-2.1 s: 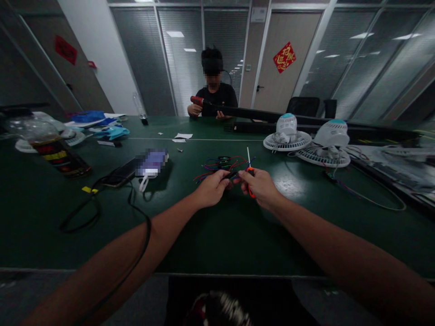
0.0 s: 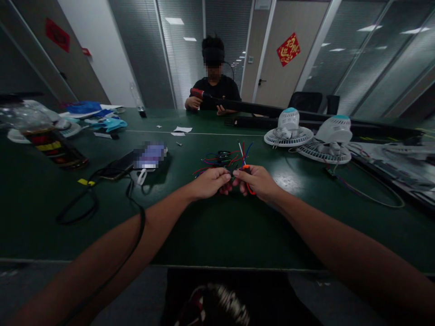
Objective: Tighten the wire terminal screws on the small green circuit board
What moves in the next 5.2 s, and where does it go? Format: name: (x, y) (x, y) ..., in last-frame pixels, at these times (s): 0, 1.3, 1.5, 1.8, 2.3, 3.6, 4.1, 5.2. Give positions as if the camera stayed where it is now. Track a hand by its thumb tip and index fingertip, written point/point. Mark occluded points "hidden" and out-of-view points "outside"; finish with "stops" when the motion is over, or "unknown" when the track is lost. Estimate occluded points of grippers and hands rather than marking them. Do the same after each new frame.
orange-handled screwdriver: (246, 168) (270, 162) (283, 157) (337, 154) (335, 163) (243, 164) (248, 160) (243, 180)
small green circuit board with wires: (231, 176) (221, 166) (223, 162) stops
small green circuit board with wires: (331, 173) (331, 173) (331, 173) (331, 173) hidden (227, 174) (225, 167) (213, 162)
left hand: (232, 177)/(232, 183) (217, 161)/(214, 163) (220, 163)/(215, 168) (238, 182)/(227, 187) (237, 182)/(228, 187) (235, 182)/(235, 175) (225, 165)/(227, 166) (206, 150)/(211, 166)
right hand: (232, 173)/(236, 178) (258, 158)/(258, 158) (274, 155)/(276, 158) (328, 157)/(334, 165) (328, 169)/(334, 171) (233, 178)/(230, 173) (232, 172)/(232, 166) (245, 185)/(239, 181)

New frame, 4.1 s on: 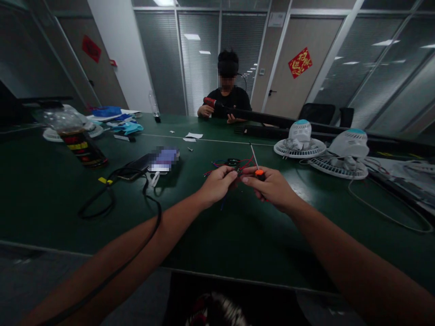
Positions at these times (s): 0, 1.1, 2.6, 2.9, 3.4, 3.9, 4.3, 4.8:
orange-handled screwdriver: (259, 170) (253, 190) (253, 189) (258, 182) (259, 184) stops
small green circuit board with wires: (237, 176) (225, 170) (228, 174) stops
left hand: (235, 173)/(237, 175) (218, 158)/(222, 173) (224, 167)/(219, 175) (224, 164)/(230, 173) (231, 178)/(232, 176) (230, 179)/(228, 180) stops
right hand: (242, 181)/(243, 175) (255, 195)/(249, 191) (259, 191)/(251, 196) (260, 185)/(259, 181) (263, 184)/(260, 184) (264, 184)/(258, 186) (261, 186)/(257, 188) (260, 187)/(258, 186)

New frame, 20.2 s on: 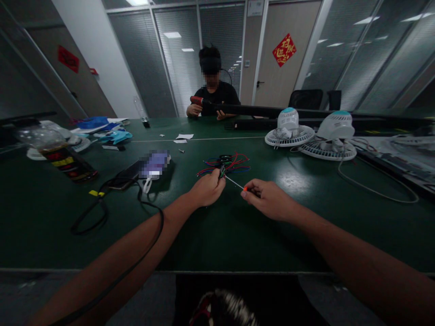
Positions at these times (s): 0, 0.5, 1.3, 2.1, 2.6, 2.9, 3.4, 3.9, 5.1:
right hand: (243, 194)/(243, 196) (242, 195)/(244, 196) (242, 196)/(244, 196) (241, 197)/(243, 197) (243, 189)/(246, 204) (244, 190)/(244, 200) (243, 190)/(242, 195) (247, 187)/(250, 201) (245, 189)/(245, 194)

